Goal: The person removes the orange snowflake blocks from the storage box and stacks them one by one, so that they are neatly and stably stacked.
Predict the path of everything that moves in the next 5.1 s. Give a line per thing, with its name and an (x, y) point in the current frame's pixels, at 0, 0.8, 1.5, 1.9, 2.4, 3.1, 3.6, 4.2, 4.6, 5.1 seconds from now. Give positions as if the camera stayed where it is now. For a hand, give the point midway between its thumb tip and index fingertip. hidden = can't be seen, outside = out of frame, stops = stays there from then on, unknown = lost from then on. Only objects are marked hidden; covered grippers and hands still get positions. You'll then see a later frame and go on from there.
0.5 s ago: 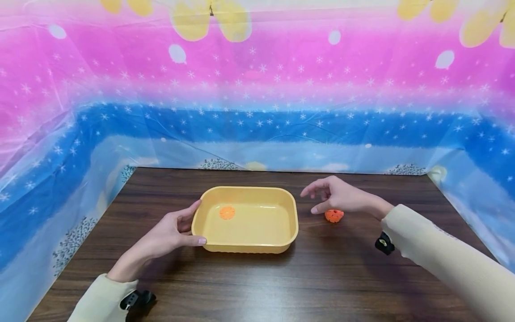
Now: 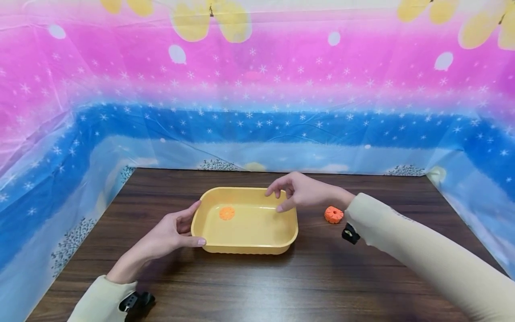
orange snowflake block: (227, 213) (227, 213) (227, 213) (220, 221) (221, 224) (221, 225) (222, 224) (222, 221) (220, 218) (220, 211)
right hand: (266, 201) (230, 205) (226, 216) (223, 220) (220, 218) (220, 221) (221, 221) (220, 220) (219, 215) (219, 208)

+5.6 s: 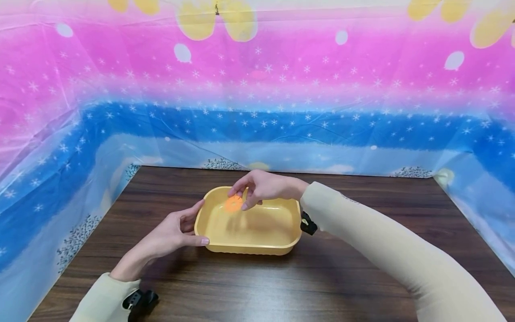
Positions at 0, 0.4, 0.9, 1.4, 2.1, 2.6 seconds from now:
orange snowflake block: (234, 204) (255, 197) (281, 198) (295, 201) (323, 209) (342, 212)
right hand: (232, 202) (251, 197) (275, 197) (292, 200) (318, 207) (335, 208)

